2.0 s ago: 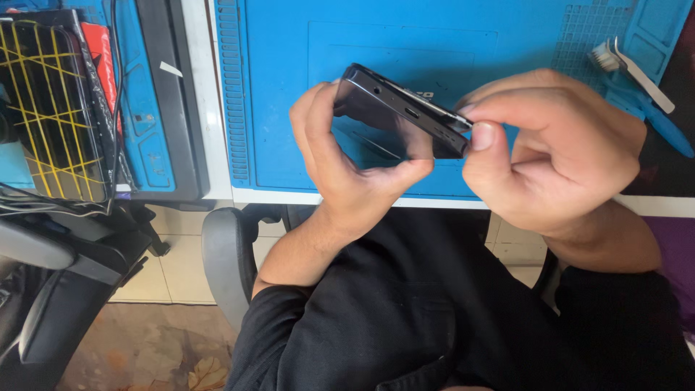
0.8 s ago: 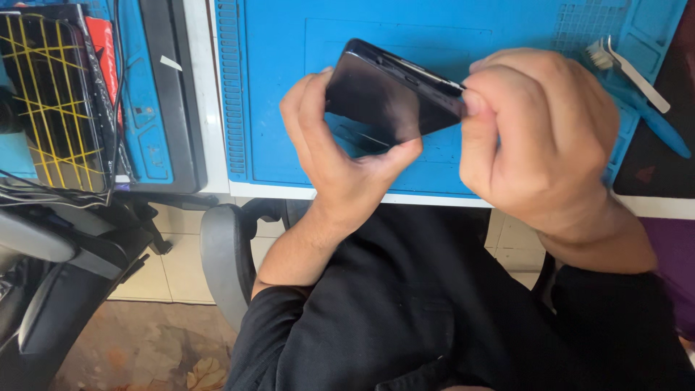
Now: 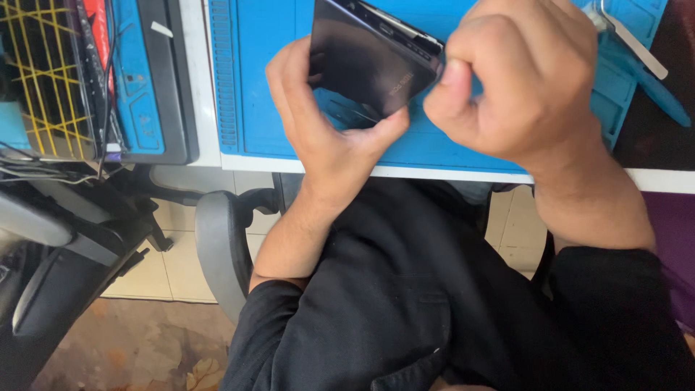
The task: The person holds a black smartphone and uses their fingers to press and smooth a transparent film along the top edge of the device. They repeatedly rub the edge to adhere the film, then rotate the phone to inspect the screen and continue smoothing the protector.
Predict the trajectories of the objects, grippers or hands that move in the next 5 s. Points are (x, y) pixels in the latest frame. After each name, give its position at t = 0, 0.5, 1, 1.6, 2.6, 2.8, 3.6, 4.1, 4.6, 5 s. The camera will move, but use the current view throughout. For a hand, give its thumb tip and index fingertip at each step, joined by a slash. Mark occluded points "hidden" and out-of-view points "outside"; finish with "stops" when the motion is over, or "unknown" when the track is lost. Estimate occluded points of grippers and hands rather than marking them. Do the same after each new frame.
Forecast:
black smartphone: (369, 60) (288, 126) (185, 142) (385, 105) (398, 145) (393, 153) (378, 89) (372, 94) (383, 106) (364, 94)
left hand: (400, 98)/(316, 41) (326, 144)/(230, 92) (215, 175)/(170, 87) (409, 162)/(398, 68) (415, 190)/(368, 89) (410, 196)/(364, 110) (344, 156)/(291, 12) (370, 110)/(298, 67) (377, 125)/(318, 79) (342, 86)/(305, 60)
right hand: (475, 61)/(486, 70) (422, 251)/(406, 186) (392, 209)/(387, 178) (411, 185)/(448, 68) (436, 174)/(456, 96) (440, 174)/(446, 114) (450, 155)/(399, 32) (443, 136)/(374, 68) (451, 142)/(415, 84) outside

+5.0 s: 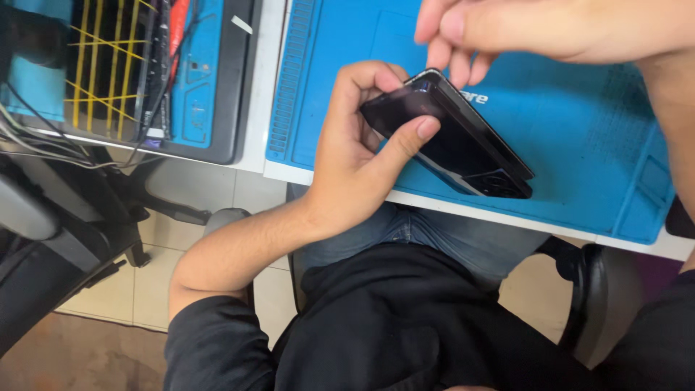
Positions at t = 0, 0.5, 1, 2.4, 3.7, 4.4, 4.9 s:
black smartphone: (454, 139) (460, 122) (454, 120) (455, 115) (457, 112) (486, 123) (506, 135)
left hand: (430, 127)/(399, 92) (415, 114)/(402, 81) (397, 120)/(383, 89) (397, 121)/(380, 91) (398, 123)/(378, 92) (425, 129)/(404, 98) (432, 142)/(416, 109)
right hand: (453, 24)/(431, 40) (433, 52)/(425, 55) (435, 45)/(397, 26) (426, 42)/outside (425, 53)/outside (451, 64)/(429, 22) (445, 81)/(425, 42)

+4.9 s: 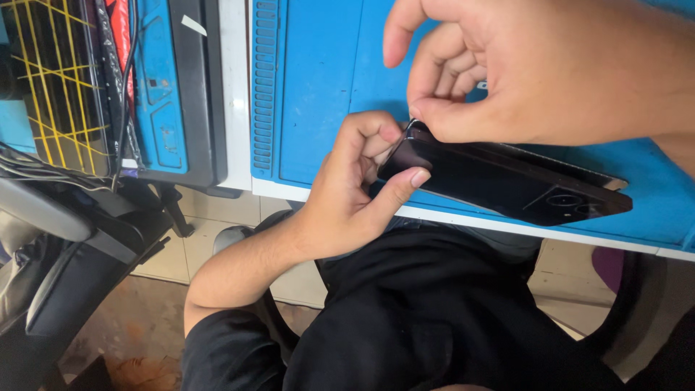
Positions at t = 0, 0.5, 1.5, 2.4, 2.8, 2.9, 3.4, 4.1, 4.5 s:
black smartphone: (502, 178) (507, 183) (508, 185) (509, 187) stops
left hand: (419, 179)/(397, 146) (424, 183)/(404, 149) (432, 183)/(407, 150) (431, 187)/(408, 150) (430, 187)/(407, 153) (431, 188)/(408, 152) (431, 189)/(409, 153) (431, 190)/(409, 153) (431, 191)/(406, 159)
right hand: (428, 116)/(403, 65) (441, 122)/(408, 74) (445, 131)/(411, 83) (434, 133)/(430, 126) (446, 137)/(419, 102) (439, 137)/(421, 109) (444, 138)/(420, 98) (438, 134)/(419, 98) (447, 134)/(420, 101)

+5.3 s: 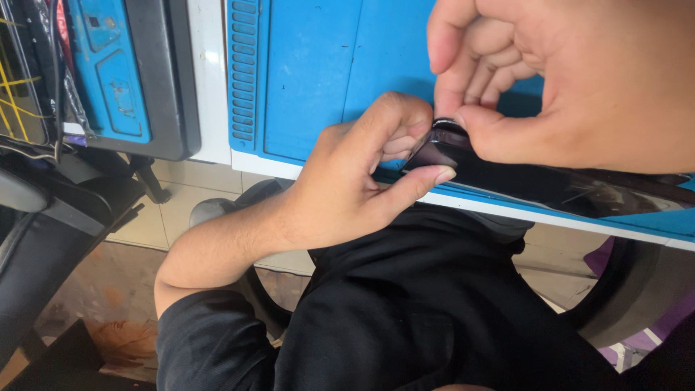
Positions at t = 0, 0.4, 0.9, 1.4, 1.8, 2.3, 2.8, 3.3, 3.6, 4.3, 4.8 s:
black smartphone: (543, 181) (545, 182) (543, 182) (543, 183) (543, 175) (544, 175) (470, 172) (548, 177) (546, 175) (546, 175) (548, 170)
right hand: (472, 111)/(449, 66) (460, 108)/(443, 59) (460, 108)/(446, 62) (474, 115)/(449, 69) (454, 128)/(430, 98) (438, 134)/(440, 124) (461, 129)/(482, 119) (479, 94)/(506, 92) (464, 83)/(451, 70) (464, 120)/(442, 105) (448, 118)/(441, 104)

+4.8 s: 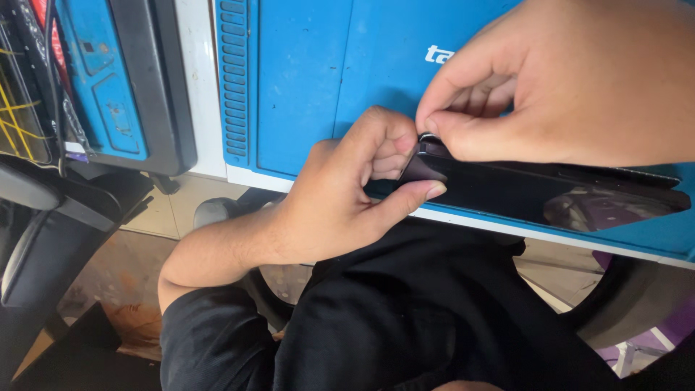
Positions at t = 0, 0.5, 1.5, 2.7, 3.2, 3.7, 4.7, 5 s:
black smartphone: (536, 190) (532, 191) (531, 194) (526, 194) stops
right hand: (435, 133)/(431, 116) (446, 135)/(437, 119) (453, 136)/(457, 90) (455, 130)/(466, 92) (454, 143)/(462, 96) (442, 143)/(450, 98) (449, 137)/(463, 97) (456, 143)/(464, 97)

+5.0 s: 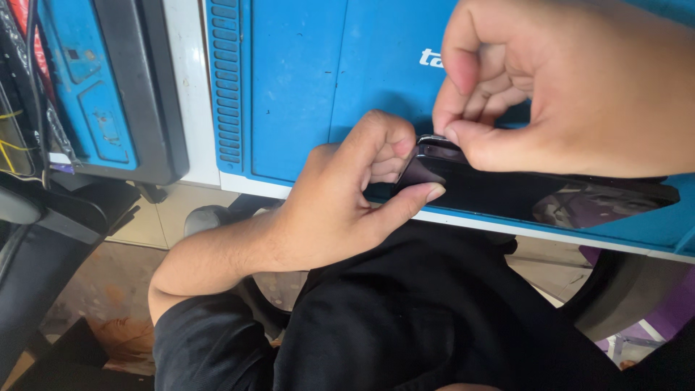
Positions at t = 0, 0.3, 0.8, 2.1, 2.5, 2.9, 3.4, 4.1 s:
right hand: (461, 140)/(469, 94) (450, 141)/(457, 92) (475, 108)/(467, 86) (446, 144)/(441, 129) (444, 144)/(437, 126) (447, 148)/(432, 127) (452, 144)/(443, 130) (446, 139)/(434, 128)

